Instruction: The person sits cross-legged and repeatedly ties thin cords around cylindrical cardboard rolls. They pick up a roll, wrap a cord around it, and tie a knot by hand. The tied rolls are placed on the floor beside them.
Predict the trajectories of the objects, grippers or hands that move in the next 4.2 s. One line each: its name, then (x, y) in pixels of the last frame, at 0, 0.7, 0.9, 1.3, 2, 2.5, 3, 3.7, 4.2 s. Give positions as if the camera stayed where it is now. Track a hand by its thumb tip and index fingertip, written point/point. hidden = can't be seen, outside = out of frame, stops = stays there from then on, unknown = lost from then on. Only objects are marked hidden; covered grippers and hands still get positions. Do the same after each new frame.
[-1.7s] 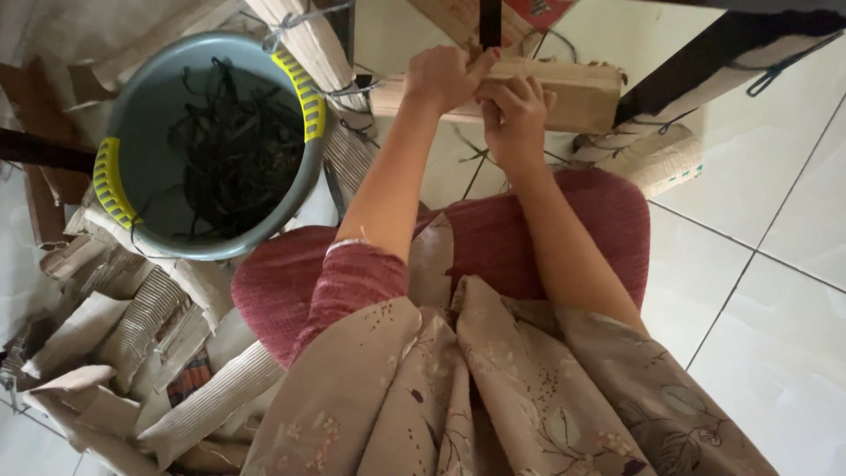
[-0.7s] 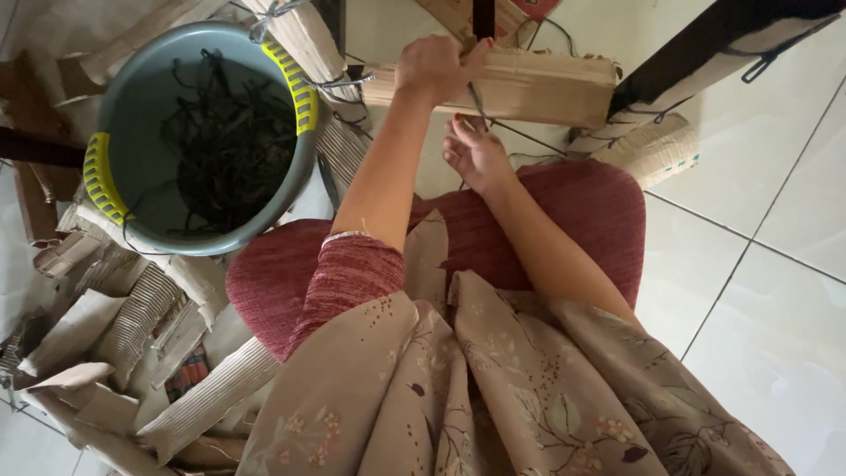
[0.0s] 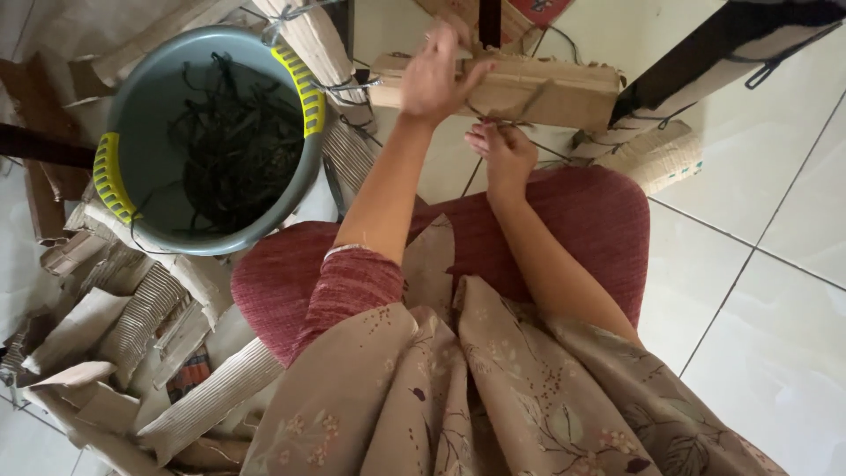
thin gray plastic cord: (513, 116) (519, 86) (508, 79) (485, 80) (462, 55) (464, 68) (475, 76) (473, 78) (478, 83)
left hand: (493, 62)/(462, 47) (476, 83)/(476, 84) (484, 72)/(482, 76) (483, 96)/(486, 87) (473, 68)/(472, 61) (471, 65)/(469, 65) (474, 55)/(464, 62) (458, 33)/(470, 50) (451, 19)/(464, 31)
right hand: (487, 124)/(479, 125) (496, 107)/(485, 116) (486, 110)/(487, 122) (502, 66)/(494, 84) (471, 91)/(479, 89) (477, 79)/(480, 81) (486, 73)/(473, 70) (481, 79)/(488, 93) (492, 99)/(492, 119)

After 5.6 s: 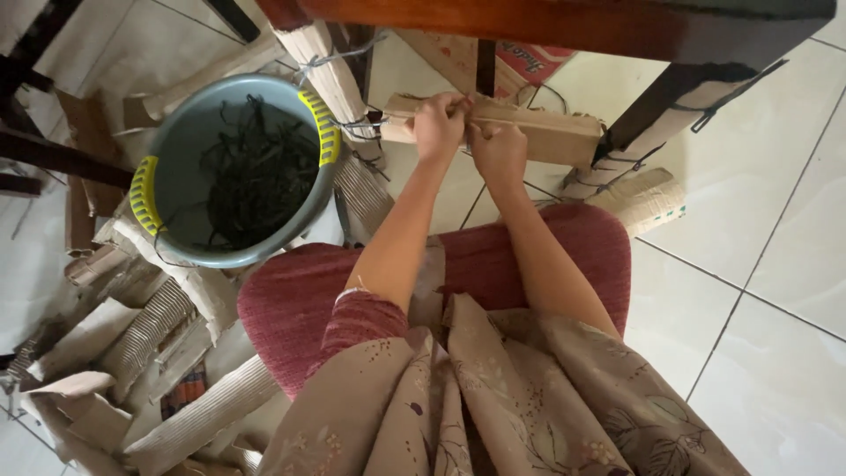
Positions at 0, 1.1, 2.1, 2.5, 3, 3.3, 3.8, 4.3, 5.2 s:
folded brown cardboard sleeve: (494, 126) (488, 127) (487, 129) (485, 129) (490, 128) (490, 128) (490, 128) (490, 128) (474, 136)
thin gray plastic cord: (467, 123) (474, 119) (476, 108) (468, 110) (464, 108) (458, 120) (456, 127) (457, 129) (458, 143)
left hand: (467, 106)/(464, 102) (471, 113)/(483, 111) (473, 116)/(458, 132) (471, 107)/(468, 128) (471, 102)/(470, 115) (459, 119)/(470, 95) (465, 124)/(463, 123) (464, 128)/(457, 131) (440, 146)/(433, 106)
right hand: (474, 128)/(484, 154) (492, 129)/(521, 152) (477, 125)/(485, 103) (475, 124)/(477, 112) (476, 130)/(465, 138) (472, 134)/(467, 137) (467, 133)/(465, 143) (467, 127)/(464, 134) (456, 191)/(461, 194)

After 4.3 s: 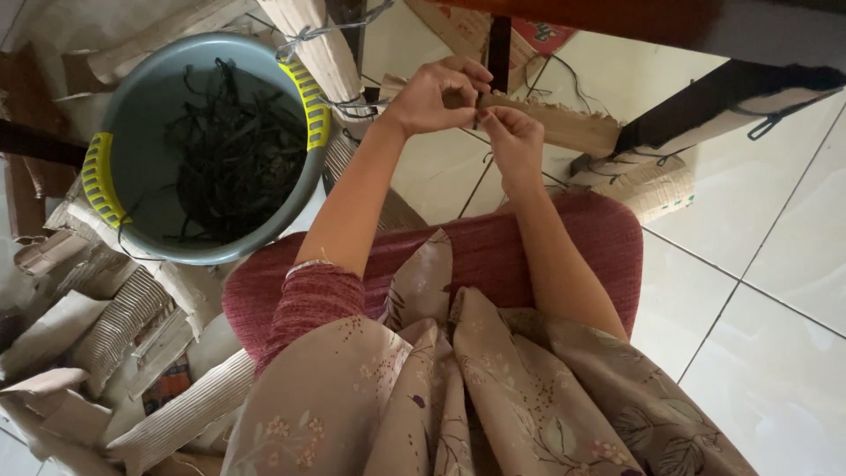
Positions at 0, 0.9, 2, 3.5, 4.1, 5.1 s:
folded brown cardboard sleeve: (508, 111) (487, 121) (495, 105) stops
thin gray plastic cord: hidden hidden hidden (385, 138) (432, 144) (401, 111)
left hand: (479, 113)/(471, 116) (450, 133)/(443, 85) (223, 171)/(226, 153) (368, 159)/(374, 149) (436, 174)/(447, 174) (406, 137)/(414, 131)
right hand: (482, 111)/(478, 118) (460, 177)/(464, 178) (250, 181)/(248, 180) (424, 202)/(421, 168) (441, 132)/(443, 155) (411, 76)/(424, 91)

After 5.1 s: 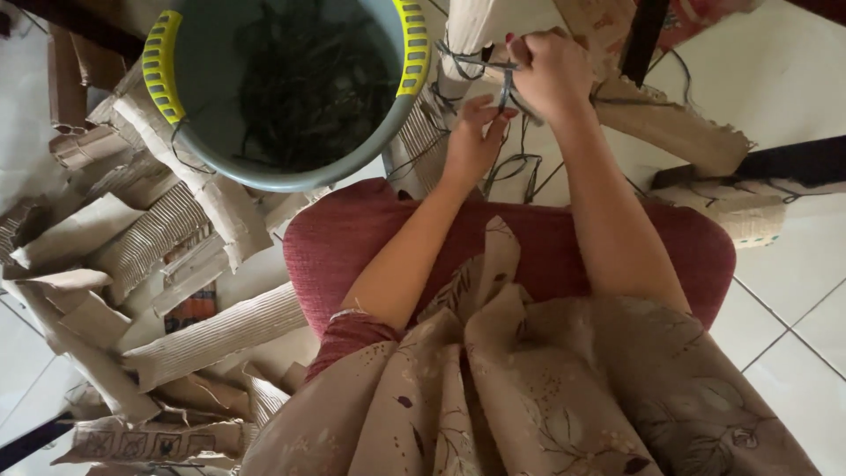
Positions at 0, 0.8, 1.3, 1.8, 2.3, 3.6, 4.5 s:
thin gray plastic cord: (506, 87) (501, 85) (501, 91) (507, 74) (517, 86) (527, 60) (515, 80)
left hand: (504, 117)/(511, 111) (488, 114)/(506, 119) (492, 121)/(484, 143) (508, 129)/(491, 139) (502, 86)/(510, 73) (509, 95)/(515, 81) (504, 83)/(500, 86)
right hand: (528, 50)/(541, 71) (514, 74)/(506, 56) (515, 64)/(498, 46) (502, 96)/(500, 96) (515, 95)/(525, 90) (529, 65)/(543, 63) (533, 85)/(523, 79)

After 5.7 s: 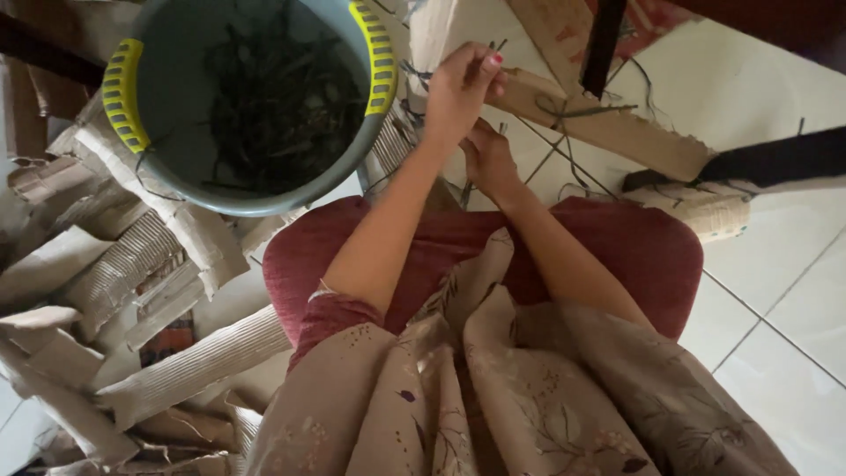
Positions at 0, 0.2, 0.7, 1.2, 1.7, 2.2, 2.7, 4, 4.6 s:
thin gray plastic cord: (476, 99) (474, 110) (477, 106) (507, 88) (502, 67) (489, 60) (485, 68) (483, 78) (482, 84)
left hand: (495, 57)/(498, 69) (490, 71)/(499, 79) (488, 89)/(480, 60) (470, 99)/(491, 66) (476, 92)/(483, 98) (478, 76)/(479, 79) (477, 98)/(477, 54) (484, 92)/(476, 49) (457, 99)/(458, 84)
right hand: (460, 135)/(456, 141) (467, 141)/(453, 139) (471, 147)/(463, 151) (533, 76)/(521, 86) (527, 52)/(506, 63) (494, 86)/(489, 81) (502, 76)/(489, 86) (496, 93)/(483, 95) (522, 84)/(520, 103)

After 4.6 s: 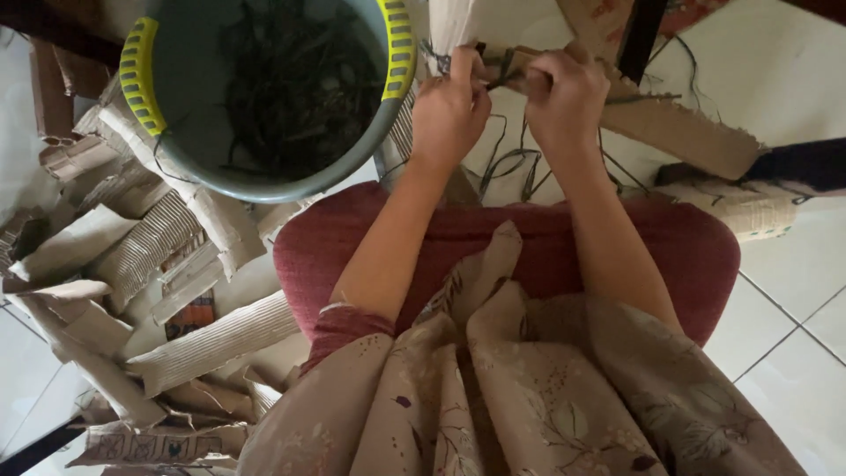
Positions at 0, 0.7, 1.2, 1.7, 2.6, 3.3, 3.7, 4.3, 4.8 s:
folded brown cardboard sleeve: (621, 111) (621, 111) (621, 111) (621, 111) (630, 109) (601, 98) stops
thin gray plastic cord: (508, 163) (492, 154) (479, 157) (675, 230) (756, 217) (714, 199) (712, 194) (726, 188) (749, 182)
left hand: (476, 87)/(477, 72) (445, 146)/(465, 133) (485, 150)/(464, 171) (628, 197)/(633, 179) (732, 142)/(722, 130) (669, 142)/(701, 110) (679, 173)/(658, 135) (662, 168)/(661, 148) (680, 157)/(674, 136)
right hand: (547, 72)/(544, 93) (515, 148)/(498, 149) (494, 152)/(484, 153) (570, 218)/(556, 218) (618, 204)/(629, 197) (645, 198)/(638, 188) (635, 193)/(631, 187) (652, 187)/(660, 181) (660, 186)/(649, 193)

